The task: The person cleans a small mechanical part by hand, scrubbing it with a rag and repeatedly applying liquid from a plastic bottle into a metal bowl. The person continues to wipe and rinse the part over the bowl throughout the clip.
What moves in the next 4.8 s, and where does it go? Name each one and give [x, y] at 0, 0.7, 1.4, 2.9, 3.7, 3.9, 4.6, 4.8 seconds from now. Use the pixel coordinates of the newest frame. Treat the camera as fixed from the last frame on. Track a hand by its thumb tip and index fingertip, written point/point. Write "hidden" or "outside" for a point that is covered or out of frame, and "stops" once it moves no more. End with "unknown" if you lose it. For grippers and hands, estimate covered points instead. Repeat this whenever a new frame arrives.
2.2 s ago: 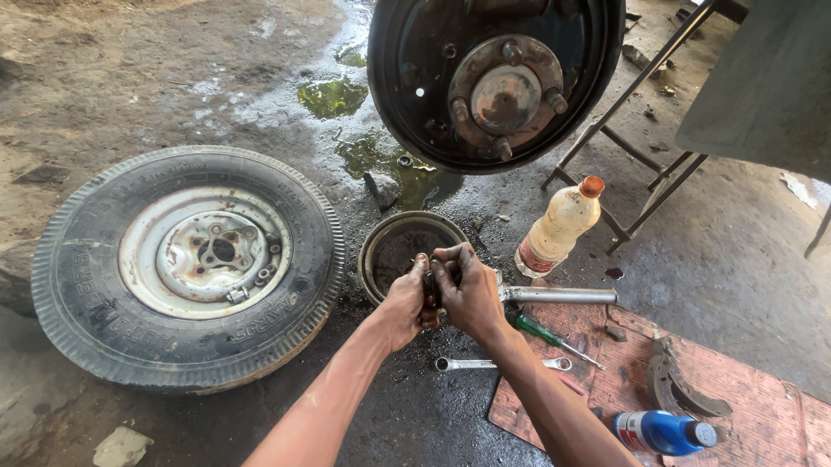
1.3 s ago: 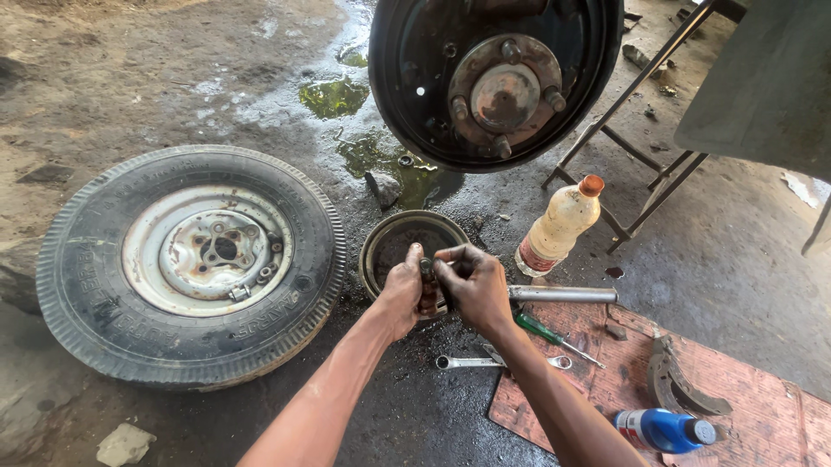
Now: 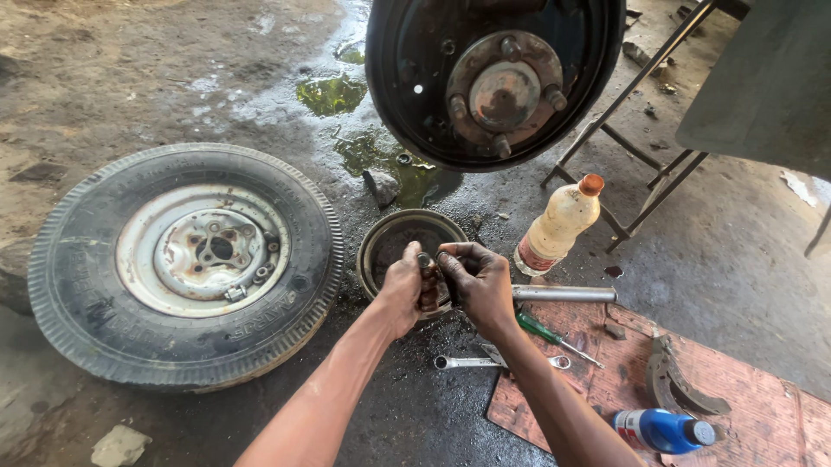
small dark abrasive rag: [456, 263] [447, 267] [442, 276] [463, 260] [451, 261] [456, 258] [452, 259] [458, 256]
left hand: [412, 243]/[428, 268] [425, 245]/[432, 279] stops
right hand: [445, 257]/[442, 249] [442, 265]/[435, 256] [433, 272]/[428, 264] [453, 267]/[451, 250] [445, 271]/[432, 260] [457, 266]/[437, 253] [451, 267]/[433, 255] [455, 273]/[438, 255]

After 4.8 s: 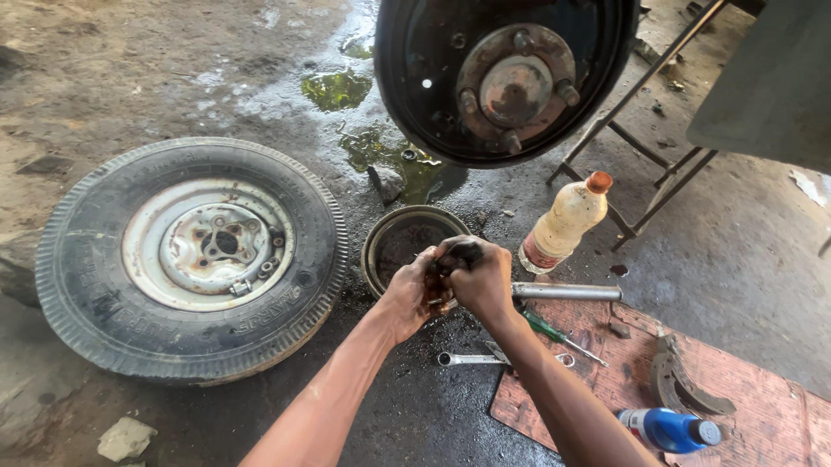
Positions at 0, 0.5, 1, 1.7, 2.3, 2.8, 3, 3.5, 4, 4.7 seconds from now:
small dark abrasive rag: [462, 254] [467, 252] [464, 253] [465, 251] [463, 248] [465, 256] [448, 266] [474, 251] [467, 252] [451, 267]
left hand: [427, 247]/[443, 268] [427, 247]/[440, 270] [423, 243]/[434, 268] [426, 242]/[443, 264] [421, 243]/[432, 260] [417, 249]/[430, 265] [416, 246]/[433, 268] [406, 244]/[423, 260] [430, 258]/[442, 256] [424, 265]/[435, 268]
right hand: [459, 271]/[442, 253] [463, 265]/[443, 250] [461, 265]/[440, 248] [465, 259]/[443, 244] [458, 263]/[439, 249] [457, 271]/[440, 253] [439, 262]/[426, 254] [463, 264]/[448, 245] [465, 267]/[443, 250] [446, 269]/[427, 267]

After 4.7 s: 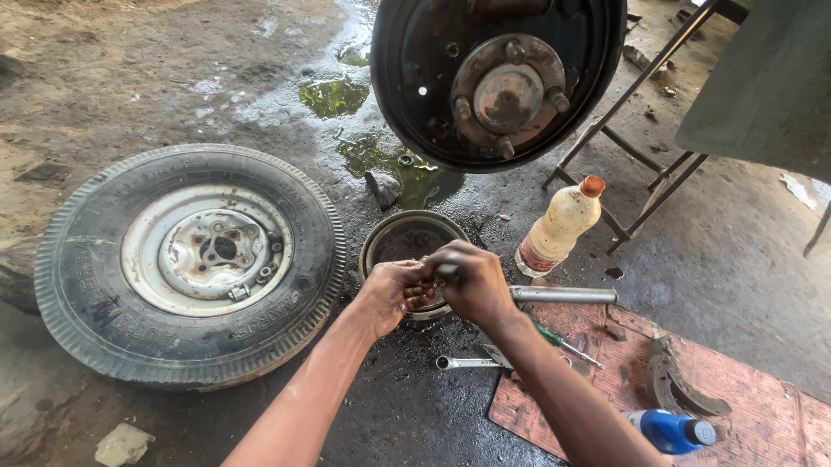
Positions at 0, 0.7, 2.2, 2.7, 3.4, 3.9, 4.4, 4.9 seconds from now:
small dark abrasive rag: [448, 270] [457, 261] [444, 266] [448, 258] [449, 248] [445, 250] [443, 243] [438, 243]
left hand: [423, 268]/[433, 271] [418, 263]/[427, 268] [413, 274]/[428, 255] [414, 263]/[428, 251] [411, 252]/[425, 265] [414, 253]/[432, 263] [412, 253]/[427, 263] [417, 264]/[429, 269]
right hand: [444, 272]/[425, 270] [457, 275]/[437, 262] [441, 268]/[423, 261] [440, 260]/[425, 251] [427, 265]/[431, 268] [428, 269]/[429, 269] [430, 261]/[428, 261] [442, 261]/[435, 259]

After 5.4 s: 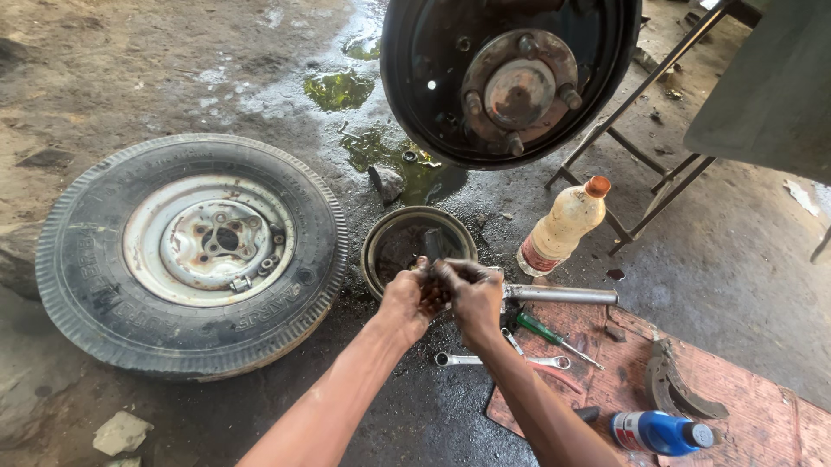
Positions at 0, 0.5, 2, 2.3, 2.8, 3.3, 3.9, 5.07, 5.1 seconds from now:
small dark abrasive rag: [435, 246] [436, 242] [429, 242] [429, 241] [426, 243] [424, 242] [426, 242] [435, 228] [432, 228]
left hand: [419, 271]/[431, 273] [418, 265]/[432, 265] [415, 265]/[427, 262] [418, 266]/[431, 262] [419, 268]/[431, 261] [421, 267]/[435, 260] [422, 266]/[436, 261] [426, 260]/[444, 255] [425, 259]/[445, 253]
right hand: [441, 269]/[440, 269] [442, 261]/[443, 257] [436, 258]/[433, 256] [437, 258]/[434, 257] [437, 262]/[434, 260] [434, 260]/[432, 257] [437, 261]/[434, 259] [441, 251]/[440, 258] [440, 252]/[439, 257]

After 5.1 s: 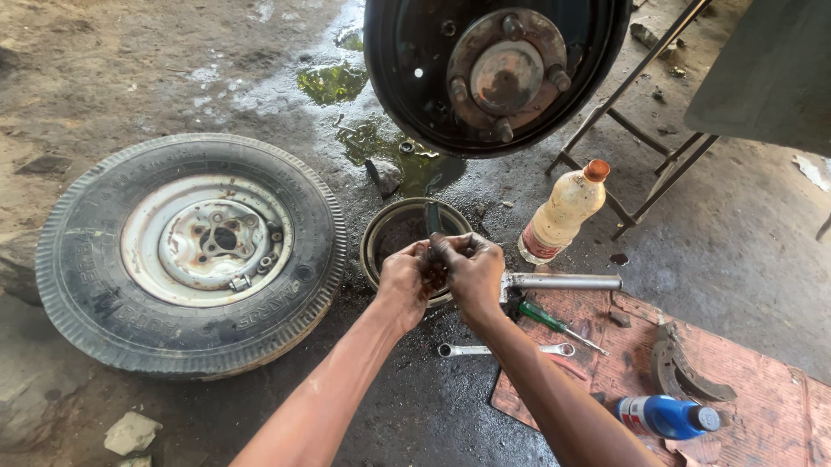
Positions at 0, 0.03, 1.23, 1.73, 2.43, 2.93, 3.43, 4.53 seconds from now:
small dark abrasive rag: [432, 221] [430, 220] [427, 228] [436, 221] [456, 226] [447, 237] [467, 255] [462, 263]
left hand: [424, 253]/[443, 247] [424, 252]/[444, 245] [413, 248]/[431, 252] [420, 256]/[439, 253] [423, 262]/[425, 231] [416, 255]/[422, 237] [416, 256]/[418, 239] [423, 247]/[435, 243]
right hand: [439, 243]/[439, 250] [439, 245]/[438, 250] [438, 246]/[441, 253] [442, 237]/[447, 246] [465, 241]/[461, 237] [451, 252]/[447, 244] [462, 253]/[453, 246] [445, 266]/[441, 249]

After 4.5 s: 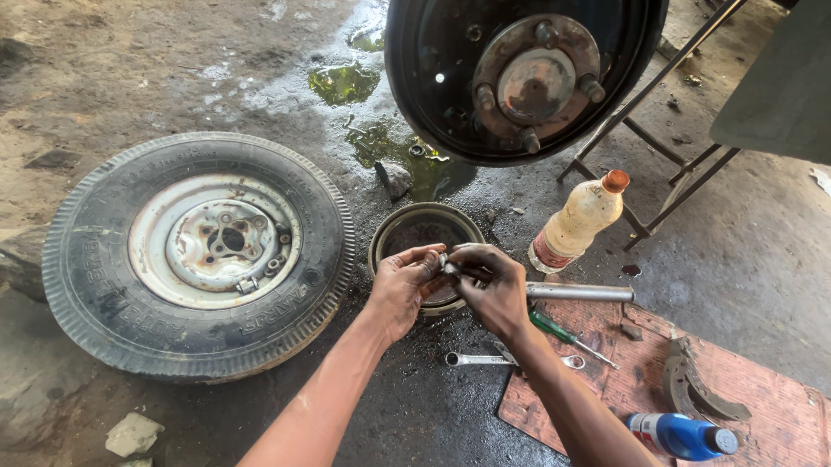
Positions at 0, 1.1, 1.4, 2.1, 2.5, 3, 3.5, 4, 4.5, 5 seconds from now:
small dark abrasive rag: [473, 271] [457, 256] [462, 262] [452, 252] [452, 251] [445, 259] [448, 249] [457, 272] [470, 266] [476, 265]
left hand: [433, 254]/[445, 250] [443, 263]/[441, 247] [444, 269]/[445, 258] [447, 267]/[449, 256] [447, 269]/[449, 258] [440, 272]/[445, 264] [438, 274]/[440, 255] [444, 279]/[441, 249] [455, 272]/[441, 234] [454, 270]/[441, 245]
right hand: [455, 274]/[452, 256] [457, 266]/[454, 258] [459, 270]/[448, 253] [460, 266]/[458, 251] [465, 270]/[465, 256] [457, 285]/[467, 246] [459, 281]/[459, 246] [438, 279]/[440, 247] [444, 263]/[442, 247] [452, 257]/[455, 242]

